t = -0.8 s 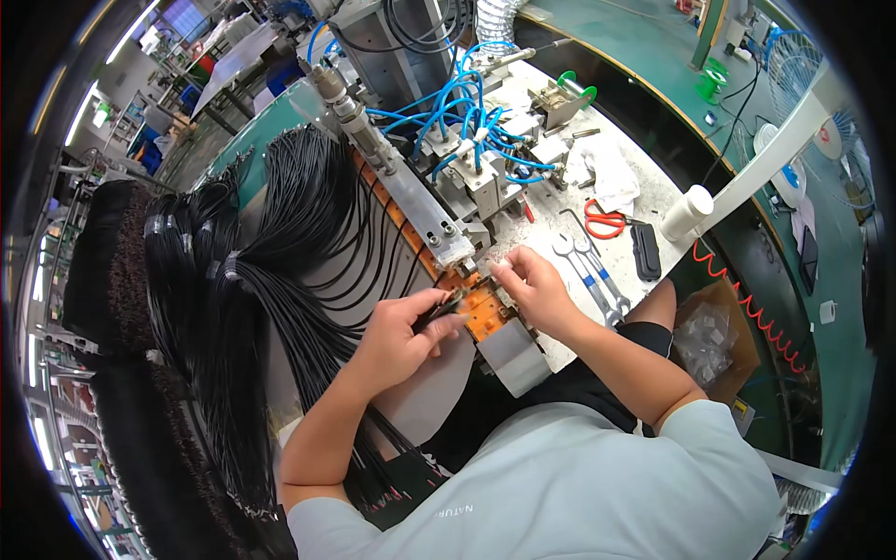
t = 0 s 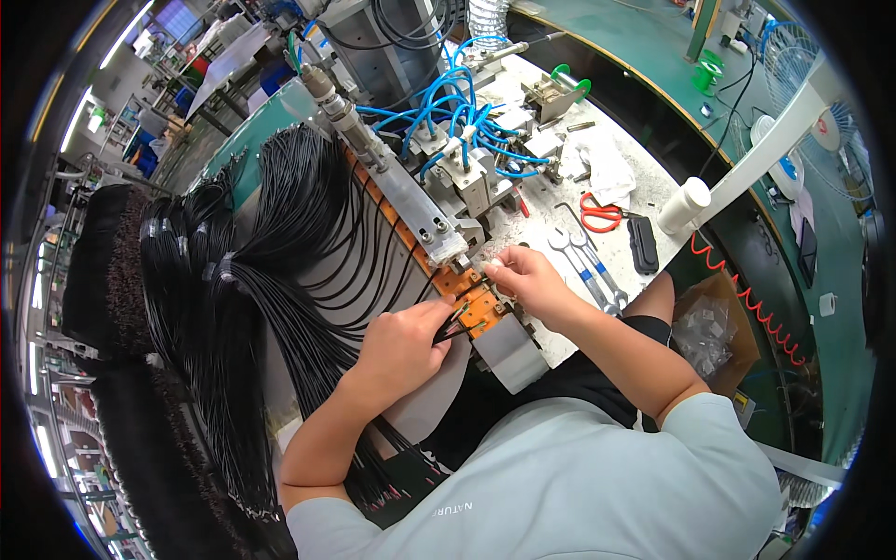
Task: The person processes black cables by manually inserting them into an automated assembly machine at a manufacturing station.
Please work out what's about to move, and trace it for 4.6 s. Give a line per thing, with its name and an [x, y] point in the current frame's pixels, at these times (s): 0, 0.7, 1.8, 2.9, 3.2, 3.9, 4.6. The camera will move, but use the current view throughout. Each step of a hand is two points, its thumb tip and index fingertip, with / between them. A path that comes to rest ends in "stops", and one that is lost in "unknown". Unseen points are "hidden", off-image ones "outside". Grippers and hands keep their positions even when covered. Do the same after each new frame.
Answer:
bunch of black cables: [442, 328] [438, 324] [433, 304] [432, 312] [429, 304] [429, 305] [421, 294]
single black cable: hidden hidden [458, 307] [468, 287] hidden hidden hidden
left hand: [447, 339]/[454, 304] [449, 326]/[452, 299] [453, 318]/[454, 309] [453, 322]/[452, 308] [452, 316]/[450, 305] [454, 321]/[447, 300] [447, 310]/[449, 306]
right hand: [486, 267]/[495, 277] [492, 267]/[495, 275] [471, 315]/[474, 309] [486, 266]/[493, 274] [498, 295]/[505, 294] [467, 317]/[469, 309] [471, 313]/[473, 313]

